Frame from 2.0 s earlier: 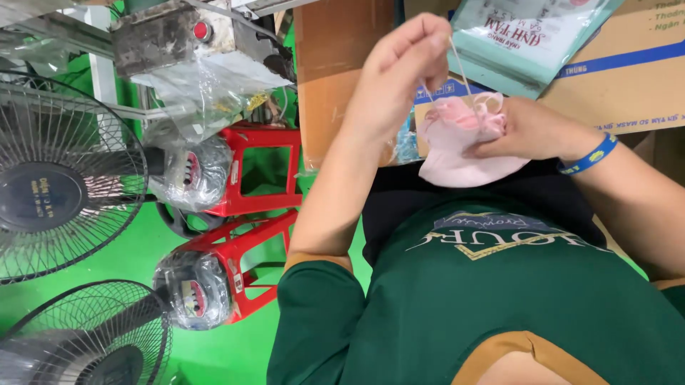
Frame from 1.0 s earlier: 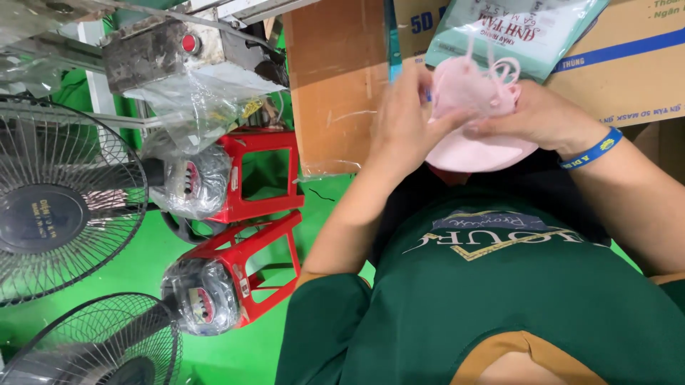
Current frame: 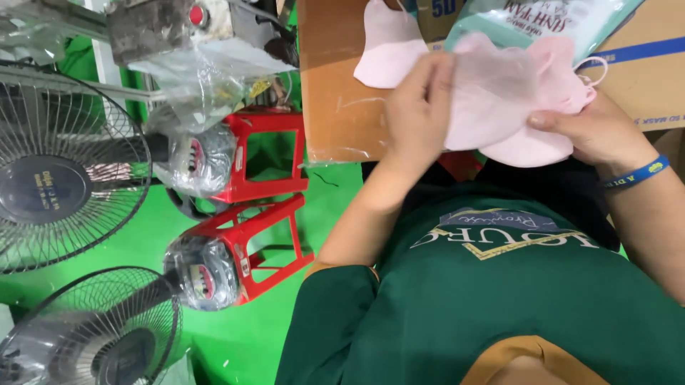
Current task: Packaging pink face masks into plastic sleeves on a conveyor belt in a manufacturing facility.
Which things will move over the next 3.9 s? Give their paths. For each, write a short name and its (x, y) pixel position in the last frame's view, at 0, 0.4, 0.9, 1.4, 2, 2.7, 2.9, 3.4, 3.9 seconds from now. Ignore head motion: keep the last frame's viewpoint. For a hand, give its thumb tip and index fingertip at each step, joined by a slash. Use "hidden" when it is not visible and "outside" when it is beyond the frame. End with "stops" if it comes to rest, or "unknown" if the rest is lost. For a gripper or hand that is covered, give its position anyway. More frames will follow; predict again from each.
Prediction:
stack of pink face masks: (524, 102) (521, 136) (522, 172) (523, 128) (634, 156) outside outside outside outside
single pink face mask: (390, 47) (390, 47) (390, 47) (393, 45) (650, 50) outside outside outside hidden
left hand: (447, 63)/(450, 58) (430, 70)/(436, 70) (411, 68)/(423, 90) (384, 41)/(385, 41) (543, 100)/(560, 83) outside outside outside unknown
right hand: (536, 123)/(523, 77) (520, 153)/(516, 135) (542, 184)/(526, 155) (546, 169)/(540, 141) (638, 197)/(641, 149) outside outside outside outside

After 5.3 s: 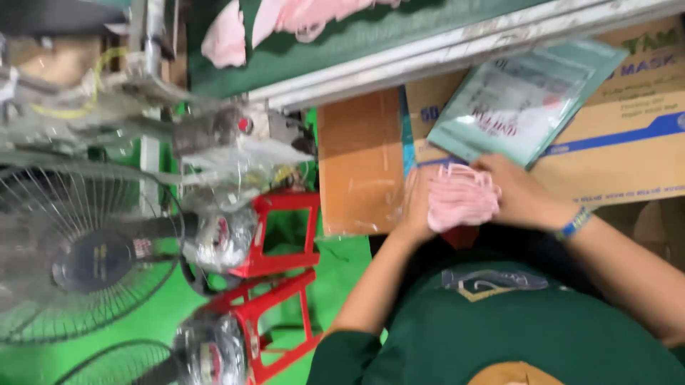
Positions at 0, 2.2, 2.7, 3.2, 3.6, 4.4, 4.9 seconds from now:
stack of pink face masks: (462, 197) hidden (560, 57) (578, 32) (546, 9) hidden hidden
left hand: (462, 205)/(441, 172) outside outside unknown

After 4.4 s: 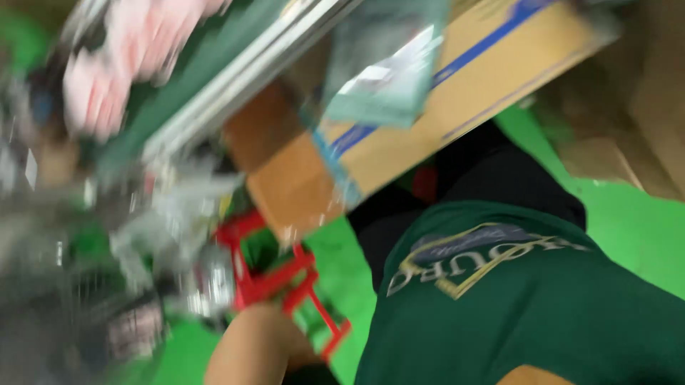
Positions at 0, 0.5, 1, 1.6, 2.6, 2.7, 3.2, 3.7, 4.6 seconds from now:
single pink face mask: hidden (311, 123) (258, 116) stops
stack of pink face masks: outside outside outside outside (357, 164) (347, 163) (336, 173) (356, 172) (374, 151)
left hand: (306, 366)/(248, 192) (306, 144)/(306, 141) outside outside (351, 187)/(352, 166) (349, 182)/(348, 165) (361, 189)/(357, 164) (366, 186)/(341, 156) (361, 166)/(346, 150)

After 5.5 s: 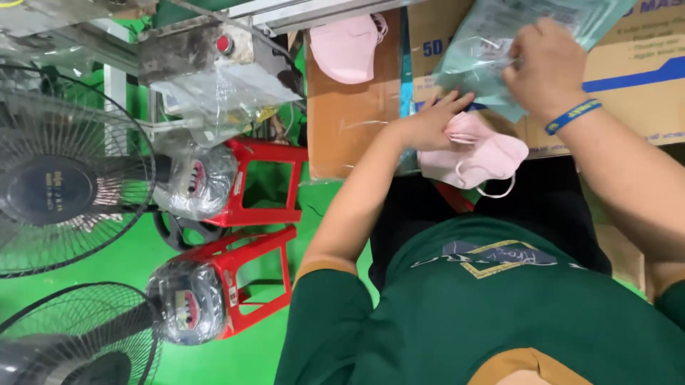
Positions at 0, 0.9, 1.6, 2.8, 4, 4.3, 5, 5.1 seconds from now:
stack of pink face masks: (473, 153) (506, 72) (538, 178) hidden hidden hidden hidden hidden
teal printed plastic sleeve: (514, 45) (547, 61) (527, 164) hidden hidden hidden hidden hidden
stack of pink face masks: hidden hidden hidden outside (545, 107) (477, 118) (445, 138) (446, 139)
left hand: (469, 149)/(474, 92) (471, 106)/(476, 96) (495, 154)/(485, 122) outside (507, 138)/(505, 104) (467, 139)/(469, 117) (442, 165)/(424, 100) (446, 170)/(427, 100)
right hand: (497, 78)/(505, 70) (481, 131)/(477, 82) (530, 135)/(525, 131) outside (563, 131)/(567, 90) (587, 134)/(581, 114) (460, 158)/(450, 119) (456, 159)/(446, 114)

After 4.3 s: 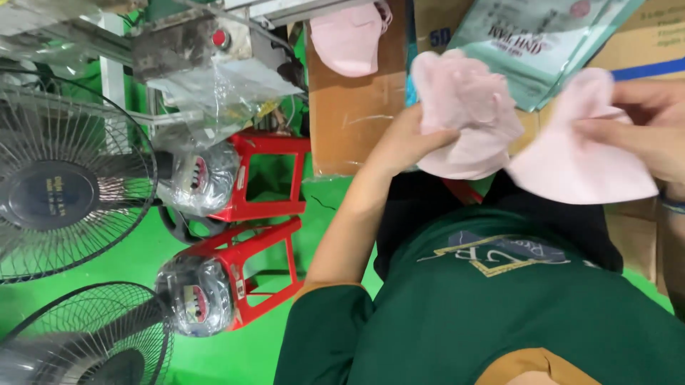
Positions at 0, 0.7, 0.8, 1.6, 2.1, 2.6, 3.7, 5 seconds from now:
stack of pink face masks: (466, 115) (439, 137) (440, 138) (420, 156) (469, 151) (475, 154) (465, 130) (518, 159)
teal printed plastic sleeve: (530, 41) (530, 41) (530, 41) (505, 38) (513, 24) (513, 27) (519, 52) (510, 140)
left hand: (457, 136)/(459, 114) (433, 162)/(415, 98) (438, 166)/(417, 98) (410, 163)/(418, 127) (462, 147)/(473, 99) (468, 152)/(482, 123) (441, 131)/(455, 101) (488, 138)/(483, 117)
right hand: (572, 130)/(567, 110) (450, 154)/(441, 116) (447, 155)/(436, 111) (477, 93)/(479, 81) (485, 75)/(494, 74) (478, 86)/(489, 78) (495, 54)/(483, 54) (522, 123)/(523, 113)

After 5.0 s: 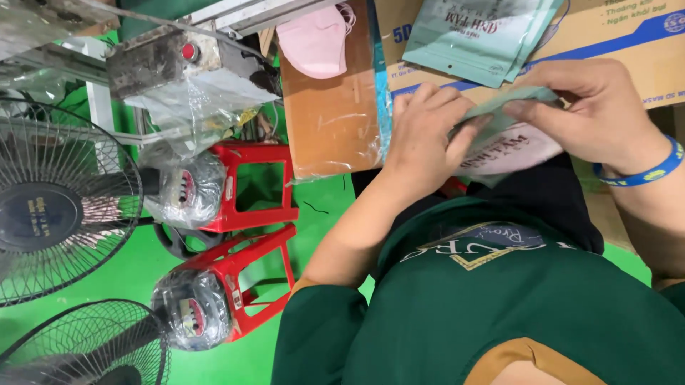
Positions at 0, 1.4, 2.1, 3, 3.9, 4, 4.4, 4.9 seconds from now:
stack of pink face masks: hidden outside outside (435, 118) (452, 130) (463, 120) (418, 139) (458, 135)
teal printed plastic sleeve: (476, 32) (476, 32) (476, 32) (476, 32) (476, 32) (476, 32) (475, 28) (481, 19)
left hand: (481, 131)/(474, 109) outside outside (426, 147)/(406, 91) (444, 132)/(432, 100) (442, 134)/(431, 99) (400, 146)/(404, 111) (446, 131)/(457, 115)
right hand: (515, 112)/(515, 102) outside outside (446, 142)/(442, 92) (461, 139)/(458, 96) (467, 140)/(461, 117) (467, 75)/(471, 65) (469, 63)/(465, 39)

